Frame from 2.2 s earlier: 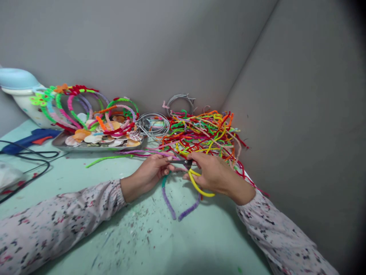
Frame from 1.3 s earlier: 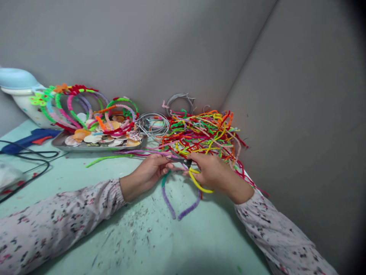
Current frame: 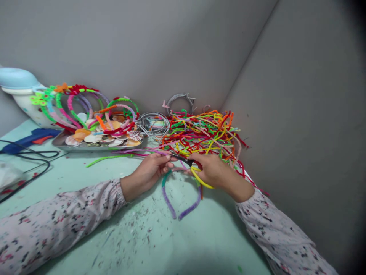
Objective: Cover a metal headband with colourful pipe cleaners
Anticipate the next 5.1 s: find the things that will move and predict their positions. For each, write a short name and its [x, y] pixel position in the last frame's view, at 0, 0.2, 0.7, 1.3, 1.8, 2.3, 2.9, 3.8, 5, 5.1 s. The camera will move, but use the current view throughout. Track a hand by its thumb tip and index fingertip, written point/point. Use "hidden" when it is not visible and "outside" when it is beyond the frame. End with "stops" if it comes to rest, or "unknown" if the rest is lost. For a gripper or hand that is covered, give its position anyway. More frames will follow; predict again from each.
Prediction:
yellow-handled scissors: [193, 166] [192, 166] [192, 166] [192, 166] [192, 166] [192, 166] [191, 166] [202, 153] stops
long purple pipe cleaner: [154, 151] [154, 152] [155, 152] [155, 152] [155, 153] [155, 153] [155, 153] [155, 151] [170, 149] [170, 149]
left hand: [172, 158]/[174, 156] [173, 160]/[176, 158] [173, 160]/[175, 159] [174, 161]/[175, 160] [175, 162]/[176, 161] [174, 163]/[177, 163] [176, 162]/[178, 162] [176, 160]/[176, 158] [177, 153]/[179, 154] [175, 151]/[177, 154]
right hand: [186, 172]/[186, 159] [186, 173]/[186, 159] [187, 171]/[187, 161] [187, 172]/[186, 160] [186, 173]/[187, 162] [186, 174]/[186, 162] [184, 174]/[185, 162] [189, 160]/[187, 164] [186, 181]/[186, 184] [186, 183]/[188, 186]

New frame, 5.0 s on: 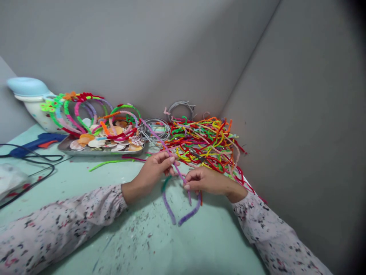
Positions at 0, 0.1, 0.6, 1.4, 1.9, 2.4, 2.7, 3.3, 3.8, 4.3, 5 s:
long purple pipe cleaner: [170, 155] [170, 155] [174, 158] [203, 145] [206, 143] [206, 149] [206, 149] [198, 160] [193, 157] [185, 161] [184, 163]
left hand: [177, 160]/[179, 160] [176, 157]/[177, 160] [172, 153]/[176, 157] [184, 169]/[179, 178] [183, 169]/[183, 175] [179, 164]/[180, 171] [177, 168]/[180, 172] [176, 164]/[179, 164] [177, 170]/[180, 167] [179, 169]/[178, 169] [178, 164]/[177, 163]
right hand: [186, 188]/[186, 191] [186, 190]/[188, 193] [187, 184]/[188, 188] [189, 162]/[189, 166] [189, 161]/[189, 165] [192, 160]/[193, 163] [194, 164]/[191, 156] [192, 164]/[189, 160] [195, 161]/[194, 158] [186, 167]/[186, 165] [185, 168]/[184, 166]

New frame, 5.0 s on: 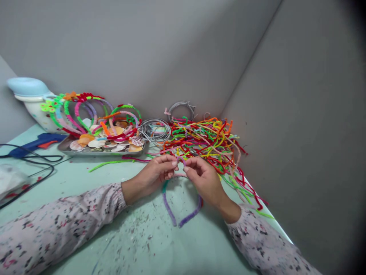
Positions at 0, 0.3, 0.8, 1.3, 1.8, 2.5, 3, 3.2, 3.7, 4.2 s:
long purple pipe cleaner: [184, 163] [184, 176] [190, 193] [196, 198] [195, 195] [183, 208] [177, 213] [176, 212] [171, 209] [171, 204]
left hand: [178, 164]/[178, 163] [180, 167]/[180, 167] [181, 172]/[181, 171] [182, 175]/[183, 177] [181, 171]/[181, 173] [177, 163]/[175, 163] [181, 175]/[181, 176] [181, 175]/[180, 176] [179, 176]/[177, 176] [179, 176]/[177, 175]
right hand: [185, 168]/[184, 166] [182, 168]/[182, 169] [181, 171]/[183, 168] [183, 176]/[179, 167] [182, 173]/[178, 164] [182, 180]/[178, 178] [183, 168]/[179, 164] [183, 168]/[180, 166] stops

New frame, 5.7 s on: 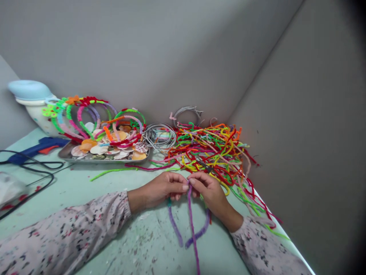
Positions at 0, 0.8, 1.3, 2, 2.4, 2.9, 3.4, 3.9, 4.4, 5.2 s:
long purple pipe cleaner: [192, 227] [183, 228] [215, 221] [191, 194] [194, 206] [206, 162] [207, 141] [205, 165] [205, 162] [205, 162]
left hand: [189, 188]/[187, 190] [188, 183]/[187, 185] [186, 182]/[186, 184] [186, 192]/[180, 199] [191, 212]/[183, 215] [171, 161]/[167, 168] [168, 154]/[167, 161] [173, 164]/[171, 162] [175, 166]/[170, 162] [192, 189]/[192, 191]
right hand: [190, 180]/[188, 180] [189, 179]/[187, 184] [192, 176]/[193, 186] [197, 201]/[197, 201] [216, 205]/[212, 208] [244, 168]/[240, 172] [236, 165]/[232, 162] [215, 177]/[212, 175] [212, 172]/[210, 174] [203, 174]/[201, 174]

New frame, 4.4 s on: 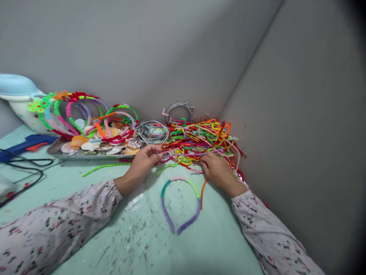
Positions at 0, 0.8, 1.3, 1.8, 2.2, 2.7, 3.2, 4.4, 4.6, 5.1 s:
short red pipe cleaner: [198, 172] [189, 162] [181, 163] [183, 164] [182, 162] [183, 162] [183, 168] [180, 178] [180, 176] [180, 175]
left hand: [167, 155]/[163, 152] [183, 173]/[184, 176] [178, 168]/[175, 175] [174, 171]/[174, 175] [175, 168]/[174, 173] [181, 170]/[180, 166] [182, 174]/[182, 176] [182, 183]/[180, 187] [180, 179]/[177, 183] [181, 176]/[179, 177]
right hand: [204, 161]/[202, 163] [193, 159]/[192, 160] [188, 164]/[187, 162] [197, 154]/[198, 153] [187, 163]/[186, 161] [189, 162]/[188, 166] [187, 167]/[186, 165] [183, 179]/[176, 181] [184, 178]/[176, 176] [184, 174]/[179, 171]

